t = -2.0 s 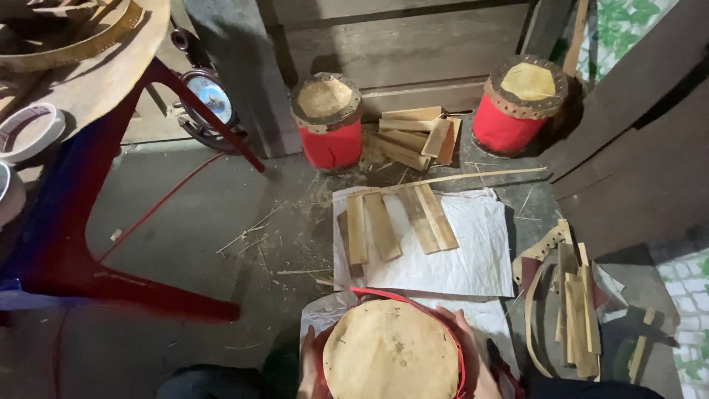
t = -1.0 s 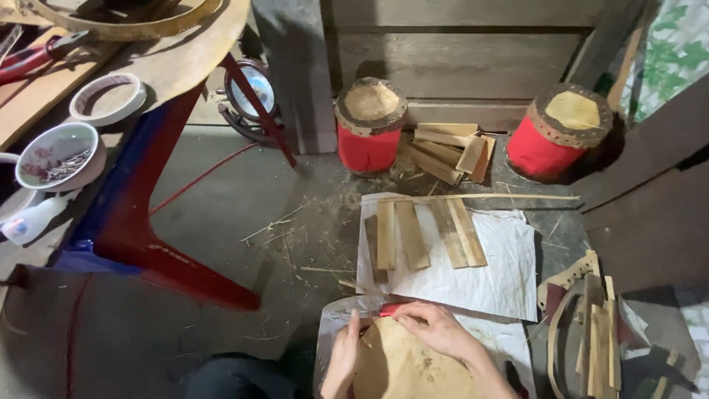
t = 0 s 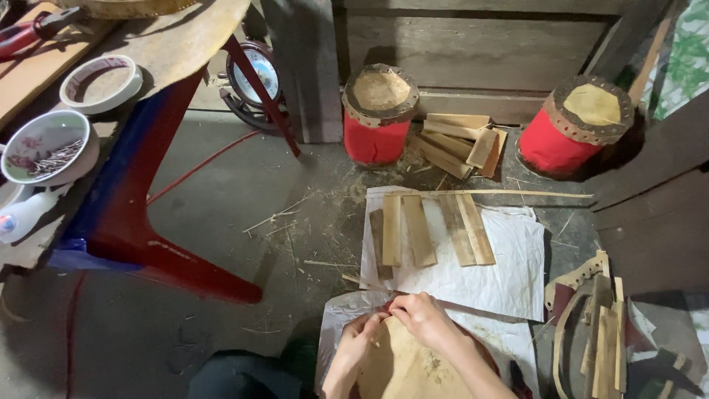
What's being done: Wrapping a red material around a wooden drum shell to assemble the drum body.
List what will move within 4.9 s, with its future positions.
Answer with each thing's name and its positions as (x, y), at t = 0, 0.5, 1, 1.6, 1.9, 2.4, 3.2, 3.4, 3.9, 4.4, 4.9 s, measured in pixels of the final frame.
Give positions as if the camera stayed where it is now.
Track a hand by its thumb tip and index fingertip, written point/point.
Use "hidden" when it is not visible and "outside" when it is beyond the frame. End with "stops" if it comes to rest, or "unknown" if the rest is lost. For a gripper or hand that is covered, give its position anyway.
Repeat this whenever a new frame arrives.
wooden drum with loose red wrap and pale hide head: (414, 361) (419, 363) (419, 366) (417, 365) (416, 364) (419, 363) (421, 360) (422, 360) (422, 360) (425, 362) (432, 369)
right hand: (397, 313)/(393, 313) (397, 316)/(395, 316) (400, 318)/(399, 318) (404, 317)/(402, 316) (402, 317)/(401, 318) (404, 318)/(403, 317) (403, 314)/(404, 313) (402, 314)/(407, 314) (407, 318)/(399, 320) (405, 307)/(397, 297) outside/(501, 396)

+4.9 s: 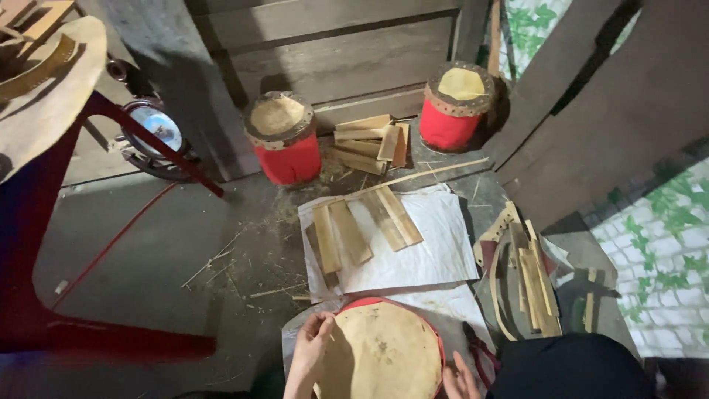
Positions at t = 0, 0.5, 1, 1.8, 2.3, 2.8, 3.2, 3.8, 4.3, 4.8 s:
left hand: (330, 322)/(334, 318) (330, 324)/(335, 324) (331, 328)/(336, 324) (329, 326)/(333, 322) (332, 327)/(337, 323) (335, 329)/(338, 325) (334, 328)/(337, 326) (332, 332)/(335, 330) (295, 367)/(312, 354) (325, 373)/(314, 354)
right hand: (446, 374)/(455, 355) (423, 353)/(434, 330) (430, 349)/(436, 325) (438, 378)/(443, 365) (434, 345)/(440, 325) (446, 330)/(453, 314) (426, 323)/(421, 309) (341, 329)/(338, 324) (335, 326)/(335, 324) (336, 322)/(338, 321)

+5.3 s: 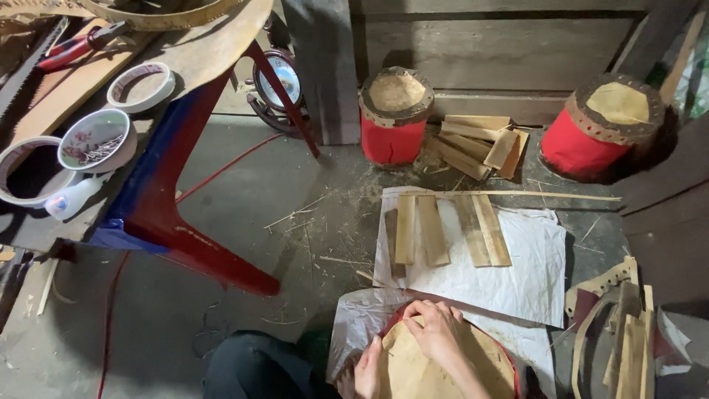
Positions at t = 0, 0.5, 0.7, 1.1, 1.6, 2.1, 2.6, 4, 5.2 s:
left hand: (375, 344)/(385, 341) (393, 332)/(400, 323) stops
right hand: (405, 319)/(408, 323) (406, 318)/(408, 321) (408, 319)/(410, 323) (533, 342)/(520, 332) (494, 366)/(499, 351) (496, 369)/(500, 350) (498, 367)/(501, 350) (458, 313)/(454, 312) (448, 315)/(447, 313)

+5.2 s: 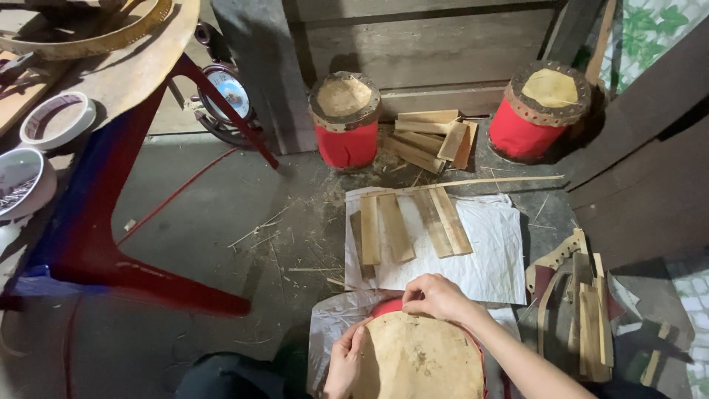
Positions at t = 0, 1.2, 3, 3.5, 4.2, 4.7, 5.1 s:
wooden drum with loose red wrap and pale hide head: (419, 356) (418, 355) (412, 345) (410, 336) (408, 323) (418, 334) (420, 349)
left hand: (362, 331)/(371, 322) (362, 330)/(372, 320) (354, 329)/(370, 318) (356, 327)/(372, 315) (358, 324)/(372, 321) (336, 319)/(366, 320) (348, 345)/(373, 338)
right hand: (409, 310)/(409, 307) (492, 330)/(473, 329) unknown

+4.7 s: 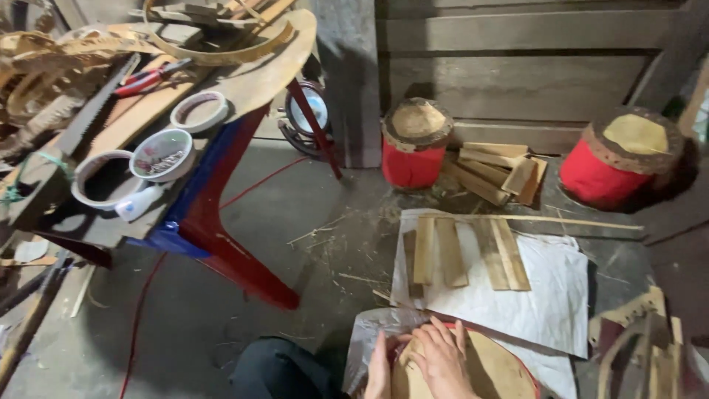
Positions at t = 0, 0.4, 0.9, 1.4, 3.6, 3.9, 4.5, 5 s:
wooden drum with loose red wrap and pale hide head: (463, 366) (465, 381) (468, 382) (468, 389) (472, 391) (475, 392) (470, 391) (471, 381)
left hand: (380, 334)/(409, 341) (390, 361)/(414, 360) (405, 344)/(403, 322) (414, 346)/(419, 341) (404, 336)/(431, 341) (407, 337)/(430, 346) (416, 348)/(429, 347) (412, 342)/(428, 341)
right hand: (411, 357)/(415, 334) (413, 355)/(414, 334) (421, 356)/(419, 335) (424, 358)/(423, 321) unknown

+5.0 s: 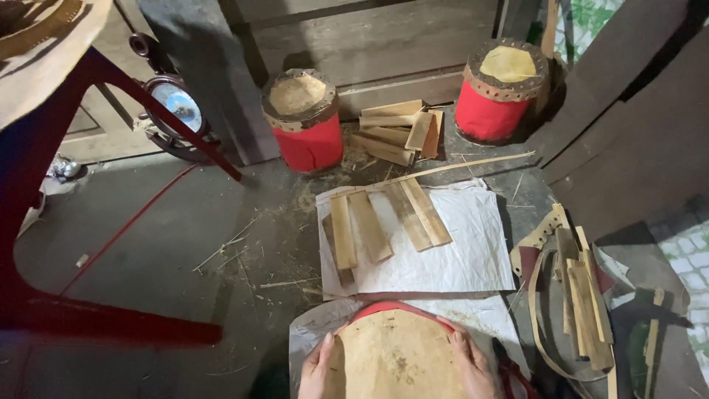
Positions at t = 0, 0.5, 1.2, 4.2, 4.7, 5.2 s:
wooden drum with loose red wrap and pale hide head: (397, 357) (394, 355) (403, 373) (388, 340) (417, 339) (439, 338)
left hand: (331, 338)/(349, 330) (330, 335)/(349, 326) (333, 343)/(351, 336) (407, 374)/(395, 369) unknown
right hand: (455, 336)/(439, 322) (451, 332)/(437, 320) (462, 341)/(453, 333) unknown

